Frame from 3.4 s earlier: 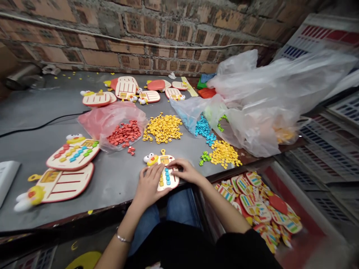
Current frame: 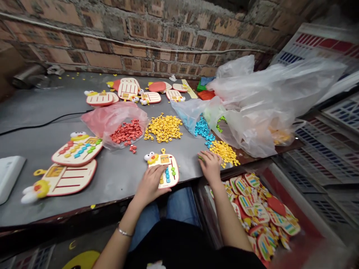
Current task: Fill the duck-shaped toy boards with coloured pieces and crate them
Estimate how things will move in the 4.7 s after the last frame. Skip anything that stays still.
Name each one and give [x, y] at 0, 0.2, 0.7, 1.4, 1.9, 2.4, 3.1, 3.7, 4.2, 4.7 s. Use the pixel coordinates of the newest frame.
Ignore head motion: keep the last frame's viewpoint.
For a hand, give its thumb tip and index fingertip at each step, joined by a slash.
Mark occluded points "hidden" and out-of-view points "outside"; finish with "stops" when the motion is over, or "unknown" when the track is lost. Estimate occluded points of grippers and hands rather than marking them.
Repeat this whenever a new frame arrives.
small green piece: [200, 157] [198, 156] [172, 163] [171, 163] [173, 172] stops
small yellow piece: hidden hidden hidden hidden hidden hidden hidden [192, 158] [191, 157] [178, 156]
right hand: [198, 159]/[195, 157] [196, 156]/[194, 156] [176, 162]/[174, 162] [173, 157]/[170, 157] [185, 165]/[181, 161] [172, 175]/[167, 166] [212, 150]/[209, 150] [195, 157]/[193, 159] [193, 158]/[191, 159] [179, 158]/[178, 159]

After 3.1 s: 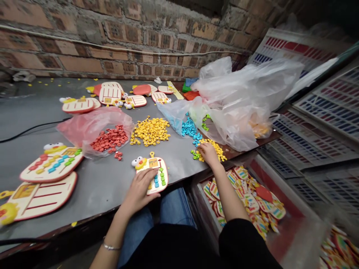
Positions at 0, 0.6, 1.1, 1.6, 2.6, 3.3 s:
small yellow piece: hidden [180, 158] [179, 157] [166, 158] [157, 158] [157, 158]
right hand: [200, 149]/[197, 149] [183, 157]/[181, 159] [181, 158]/[180, 160] [167, 160]/[166, 161] [157, 163]/[156, 159] [155, 161]/[160, 161]

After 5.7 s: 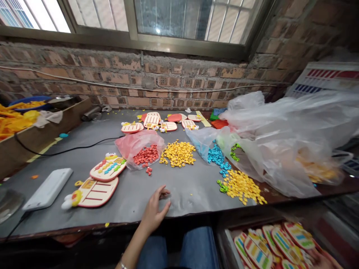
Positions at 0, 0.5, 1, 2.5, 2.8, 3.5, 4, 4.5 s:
duck-shaped toy board: [189, 125] [189, 125] [190, 123] [173, 195] [173, 196] [172, 194] stops
small red piece: hidden hidden hidden hidden hidden [176, 181] [163, 187] [162, 192]
left hand: [168, 202]/[166, 186] [169, 202]/[171, 193] [163, 195]/[166, 190] [168, 207]/[162, 183] [172, 215]/[162, 182] [170, 213]/[161, 179] stops

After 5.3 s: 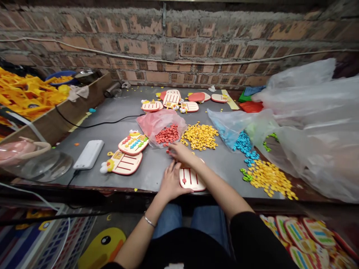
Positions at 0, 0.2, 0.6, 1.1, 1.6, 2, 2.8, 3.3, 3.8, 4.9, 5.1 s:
small red piece: hidden [174, 150] [201, 159] [202, 167] [186, 179] stops
small red piece: hidden hidden hidden hidden hidden hidden [203, 163] [186, 173] stops
small red piece: hidden hidden hidden hidden hidden hidden hidden hidden [170, 150] [203, 163] [201, 167]
right hand: [171, 152]/[169, 153] [176, 152]/[174, 153] [202, 162]/[201, 164] [202, 167]/[201, 170] [184, 168]/[185, 170] [170, 147]/[168, 148] [203, 165]/[202, 166] [185, 176]/[183, 172] [171, 150]/[168, 151] [204, 166]/[202, 168] [203, 168]/[200, 168]

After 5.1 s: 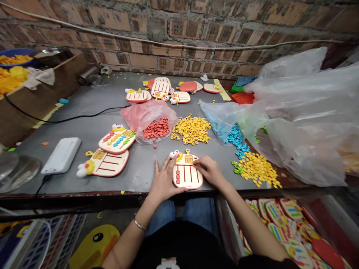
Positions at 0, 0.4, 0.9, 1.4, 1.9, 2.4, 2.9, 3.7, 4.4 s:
small red piece: [194, 163] [181, 169] [184, 169] stops
small yellow piece: hidden hidden [196, 143] [196, 157] [194, 160] [184, 173] [186, 182] stops
small yellow piece: hidden hidden hidden hidden hidden hidden [196, 142] [194, 166] [195, 176]
right hand: [195, 165]/[192, 164] [181, 163]/[179, 161] [198, 145]/[194, 146] [196, 158]/[193, 161] [197, 165]/[192, 161] [183, 177]/[182, 175] [194, 143]/[190, 144] [191, 165]/[188, 164] [191, 143]/[188, 145]

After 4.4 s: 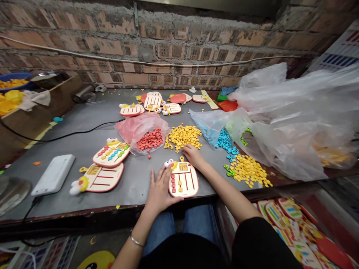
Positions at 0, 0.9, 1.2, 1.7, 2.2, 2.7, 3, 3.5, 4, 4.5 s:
duck-shaped toy board: [183, 179] [183, 179] [183, 177] [182, 171] [182, 171] [182, 172] stops
small yellow piece: [182, 150] [190, 162] [189, 162] [188, 162] [179, 173] stops
small yellow piece: hidden hidden hidden hidden [186, 147] [187, 156] [186, 161] [179, 167] [180, 171] [180, 171]
small blue piece: hidden hidden hidden hidden hidden hidden hidden hidden [221, 145] [205, 155]
left hand: [181, 197]/[173, 167] [180, 195]/[173, 168] [180, 192]/[173, 164] [181, 187]/[174, 159] [181, 187]/[174, 160] [181, 187]/[175, 161] [182, 187]/[175, 160] [180, 188]/[175, 161] [180, 187]/[178, 164] [182, 189]/[182, 166]
right hand: [184, 151]/[181, 153] [191, 165]/[187, 166] [190, 163]/[187, 165] [187, 164]/[184, 161] [185, 149]/[183, 149] [189, 157]/[186, 159] [188, 161]/[185, 163] [181, 166]/[177, 165] [220, 147]/[217, 143] [206, 156]/[203, 154]

